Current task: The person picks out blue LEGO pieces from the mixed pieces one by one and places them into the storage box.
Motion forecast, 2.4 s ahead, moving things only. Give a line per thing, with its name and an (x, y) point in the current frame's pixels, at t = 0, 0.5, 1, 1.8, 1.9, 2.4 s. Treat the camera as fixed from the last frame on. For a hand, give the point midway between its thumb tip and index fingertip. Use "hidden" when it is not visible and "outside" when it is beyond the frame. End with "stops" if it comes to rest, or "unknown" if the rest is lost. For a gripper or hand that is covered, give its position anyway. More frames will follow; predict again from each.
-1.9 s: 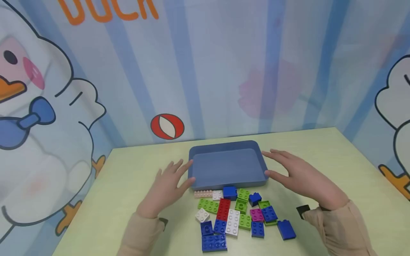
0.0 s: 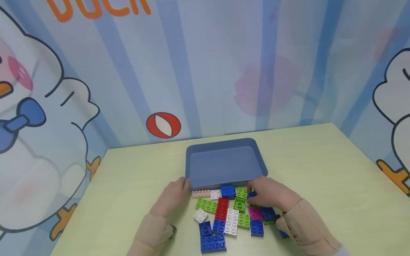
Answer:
small blue square LEGO brick: (252, 197) (251, 196) (251, 196) (267, 181) (267, 180) (250, 170)
right hand: (244, 194) (245, 195) (246, 195) (257, 179) (257, 179) (241, 169)

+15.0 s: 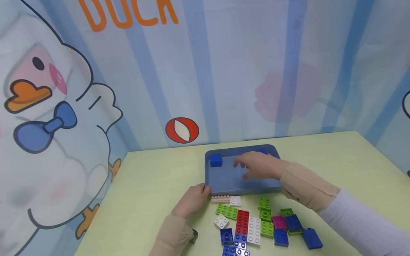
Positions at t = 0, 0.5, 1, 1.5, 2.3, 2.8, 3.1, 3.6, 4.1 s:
dark blue square LEGO brick: (227, 236) (227, 236) (227, 236) (227, 236) (224, 239) (226, 229) (230, 210) (232, 203) (237, 179)
right hand: (234, 171) (230, 198) (222, 223) (219, 231) (219, 230) (222, 220) (225, 205) (227, 199) (230, 178)

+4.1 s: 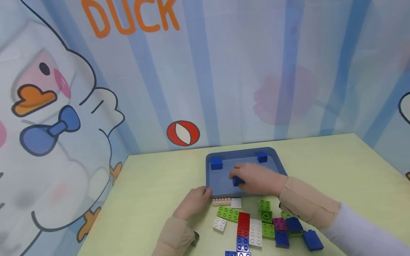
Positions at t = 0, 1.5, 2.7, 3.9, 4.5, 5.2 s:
dark blue square LEGO brick: (238, 181) (237, 155) (237, 159) hidden (240, 159) (240, 159)
right hand: (231, 180) (234, 155) (233, 157) (227, 169) (221, 219) (225, 243)

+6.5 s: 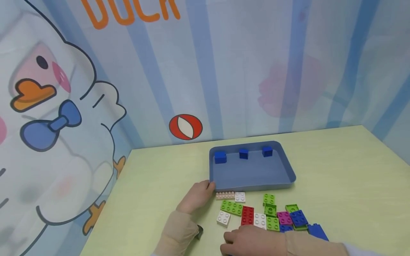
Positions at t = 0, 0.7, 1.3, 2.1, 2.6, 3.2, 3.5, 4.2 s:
large blue rectangular LEGO brick: hidden (234, 253) (236, 245) (246, 185) (259, 160) (260, 162) (260, 165) (260, 166)
right hand: (224, 253) (224, 252) (226, 239) (237, 185) (249, 162) (248, 157) stops

